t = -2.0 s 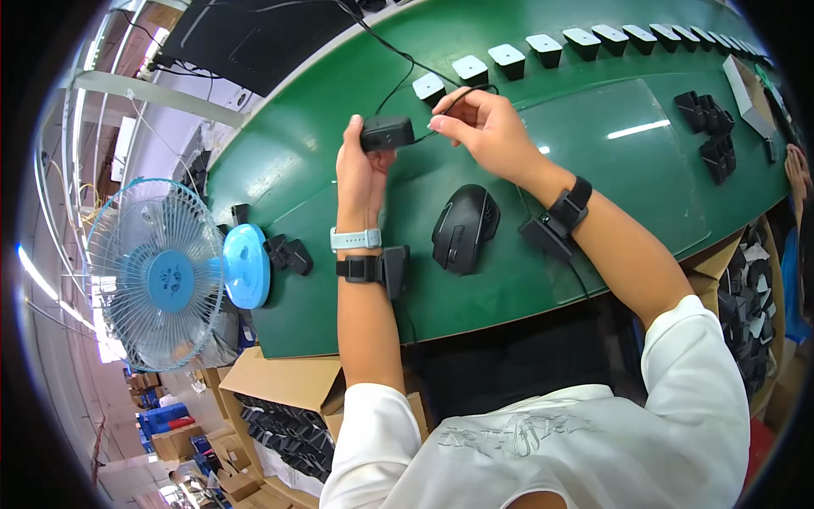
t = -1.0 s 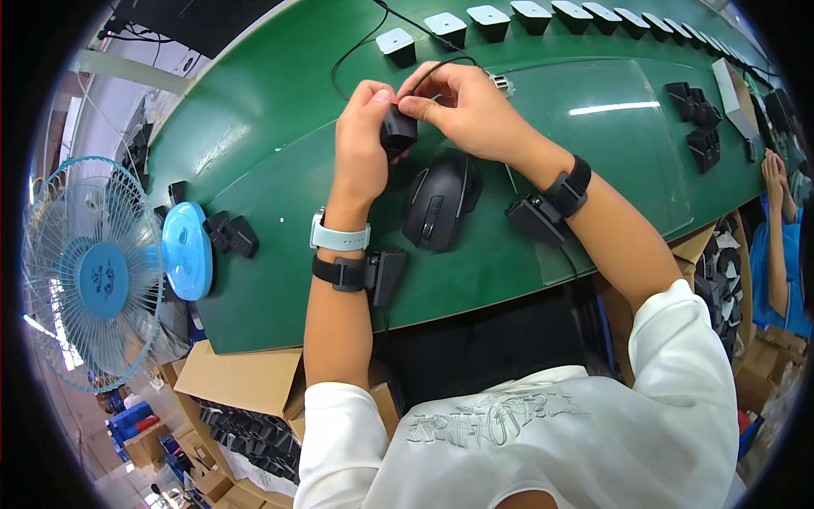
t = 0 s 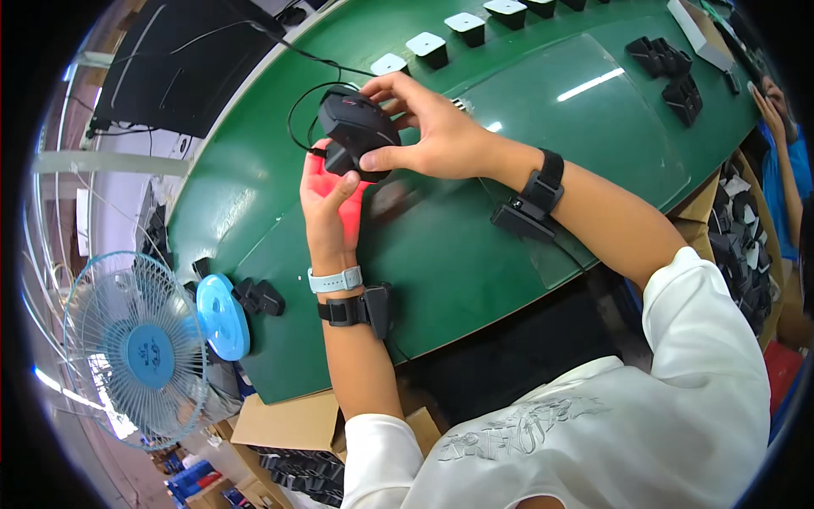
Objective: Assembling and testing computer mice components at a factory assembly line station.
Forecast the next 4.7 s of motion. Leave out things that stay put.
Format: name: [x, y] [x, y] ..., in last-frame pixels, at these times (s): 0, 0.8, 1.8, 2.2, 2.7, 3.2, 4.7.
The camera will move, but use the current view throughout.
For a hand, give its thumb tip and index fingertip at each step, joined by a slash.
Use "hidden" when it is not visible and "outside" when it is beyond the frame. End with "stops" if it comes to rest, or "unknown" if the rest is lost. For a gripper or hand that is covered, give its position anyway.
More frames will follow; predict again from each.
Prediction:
black wireless mouse: [360, 127] [434, 237] [434, 237] [434, 237] [434, 237] [434, 237] [422, 249]
black charging cable: [298, 104] [385, 105] [406, 88] [408, 80] [403, 93] [326, 101] [337, 109]
black mouse charging dock: [341, 158] [347, 180] [273, 293] stops
black mouse charging dock: [389, 67] [389, 67] [331, 100] [343, 173] [361, 177] [329, 172] [326, 175]
left hand: [357, 169]/[332, 133] [386, 172]/[367, 163] [351, 99]/[327, 100] [319, 146]/[328, 149] [414, 179]/[370, 167] [333, 157]/[344, 137] [352, 164]/[337, 163]
right hand: [366, 167]/[359, 96] [376, 174]/[375, 157] [371, 134]/[381, 132] [368, 129]/[365, 125] [367, 154]/[369, 150] [394, 162]/[369, 149] [438, 236]/[401, 246]

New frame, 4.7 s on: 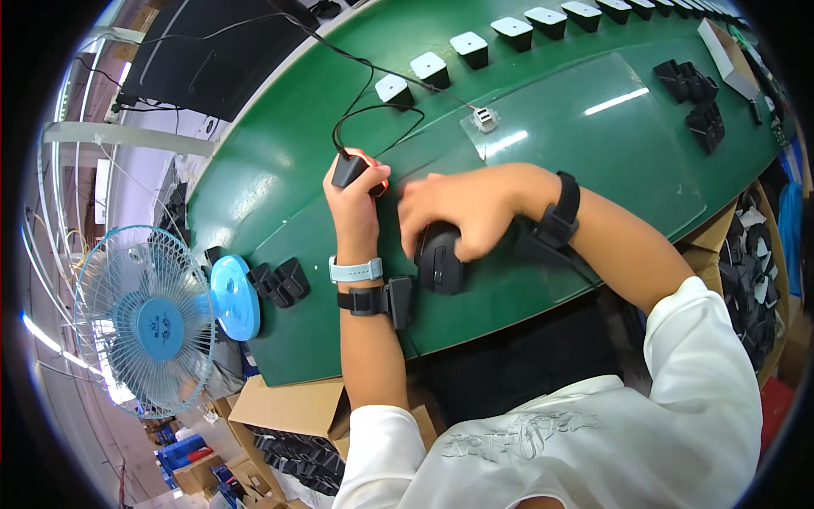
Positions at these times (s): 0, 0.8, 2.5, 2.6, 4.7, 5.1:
black wireless mouse: [441, 252] [457, 241] stops
black charging cable: [369, 108] [443, 90] [355, 103] [351, 94] [440, 106] [453, 79]
black mouse charging dock: [355, 173] hidden [319, 249] stops
black mouse charging dock: [394, 92] [394, 92] [366, 181] [364, 176] [404, 170] [378, 184]
left hand: [380, 164]/[365, 161] [354, 199]/[316, 202] [338, 140]/[387, 147] [327, 143]/[375, 144] [433, 156]/[413, 154] [402, 184]/[360, 168]
right hand: [458, 241]/[421, 247] [406, 124]/[414, 131] [427, 162]/[400, 151] [437, 164]/[402, 152] [402, 143]/[409, 139] [413, 103]/[420, 114]

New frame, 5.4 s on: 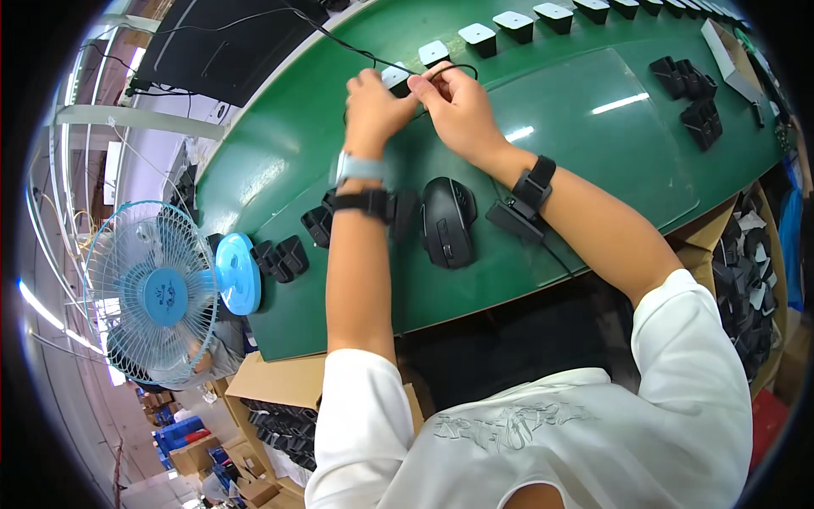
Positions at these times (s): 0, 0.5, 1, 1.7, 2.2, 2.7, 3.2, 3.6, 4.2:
black wireless mouse: [448, 221] [448, 221] [448, 221] [439, 217] [394, 101] [416, 174] [458, 222] stops
black charging cable: [455, 65] [437, 68] [431, 79] [341, 78] [332, 74] [328, 78] [399, 86] [454, 73] [472, 51]
black mouse charging dock: [364, 177] [338, 201] stops
black mouse charging dock: [397, 81] [394, 133] [387, 149] [332, 135] [371, 123] [365, 128] [381, 139] [402, 139] hidden
black mouse charging dock: [435, 56] [435, 56] [435, 56] [435, 56] [435, 56] [435, 56] [435, 56] [435, 56] [407, 64]
left hand: [413, 92]/[371, 75] [366, 109]/[379, 110] [437, 148]/[410, 136] [317, 131]/[336, 108] [388, 136]/[359, 102] [357, 136]/[357, 116] [408, 143]/[393, 134] [416, 143]/[400, 144] [416, 72]/[388, 70]
right hand: [412, 81]/[417, 90] [399, 91]/[397, 96] [400, 127]/[403, 126] [474, 218]/[412, 203] [390, 132]/[398, 73] [438, 190]/[389, 165] [398, 142]/[404, 134] [412, 95]/[422, 103] [430, 54]/[434, 59]

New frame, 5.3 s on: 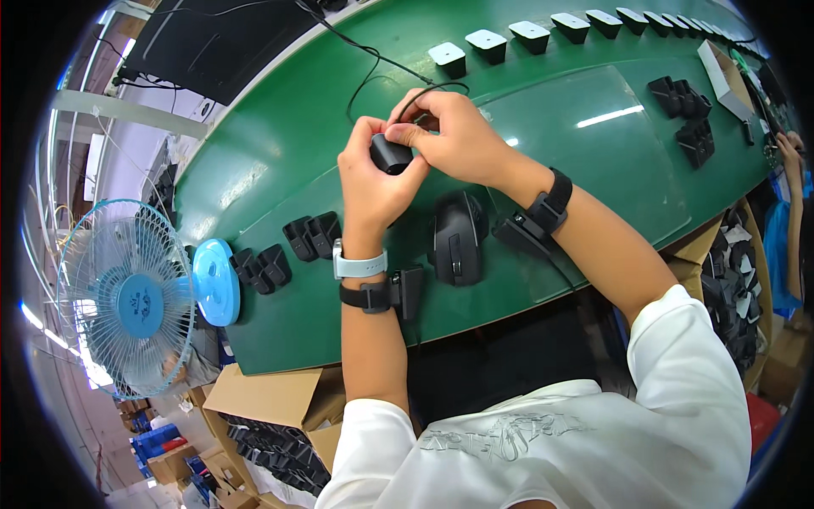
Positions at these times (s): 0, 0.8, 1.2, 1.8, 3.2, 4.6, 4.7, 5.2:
black wireless mouse: [458, 238] [412, 151] [390, 90] [420, 239] [438, 255] stops
black charging cable: [435, 87] [291, 86] [317, 66] [266, 91] [446, 74] [400, 95] [390, 100] [399, 117]
black mouse charging dock: [390, 154] [327, 129] [370, 118] [321, 143] [404, 159] hidden hidden hidden
left hand: [428, 153]/[393, 139] [308, 132]/[327, 109] [377, 136]/[348, 105] [303, 154]/[302, 126] [429, 158]/[389, 153] [376, 218]/[342, 210] [366, 222]/[332, 214] [378, 219]/[348, 207]
right hand: [391, 134]/[393, 132] [444, 172]/[387, 128] [393, 133]/[394, 65] [453, 230]/[396, 239] [401, 96]/[413, 108] [370, 149]/[376, 143] [362, 156]/[373, 146] [381, 171]/[392, 162]

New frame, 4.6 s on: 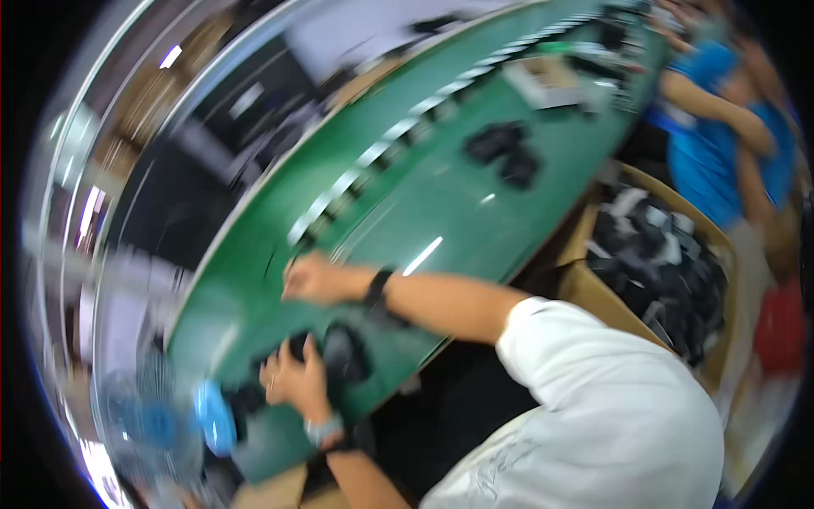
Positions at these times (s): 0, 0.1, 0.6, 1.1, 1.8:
black charging cable: [296, 252] [291, 258] [301, 267] [315, 253] [325, 242]
black mouse charging dock: hidden hidden hidden [266, 369] outside
black mouse charging dock: hidden hidden hidden [280, 358] outside
black mouse charging dock: hidden hidden hidden [303, 338] outside
left hand: [310, 340]/[287, 340] [305, 344]/[282, 344] [312, 341]/[291, 337] [318, 339]/[296, 339] outside
right hand: [288, 294]/[292, 289] [284, 300]/[291, 291] [300, 307]/[307, 299] [312, 283]/[321, 279] [325, 259]/[332, 257]

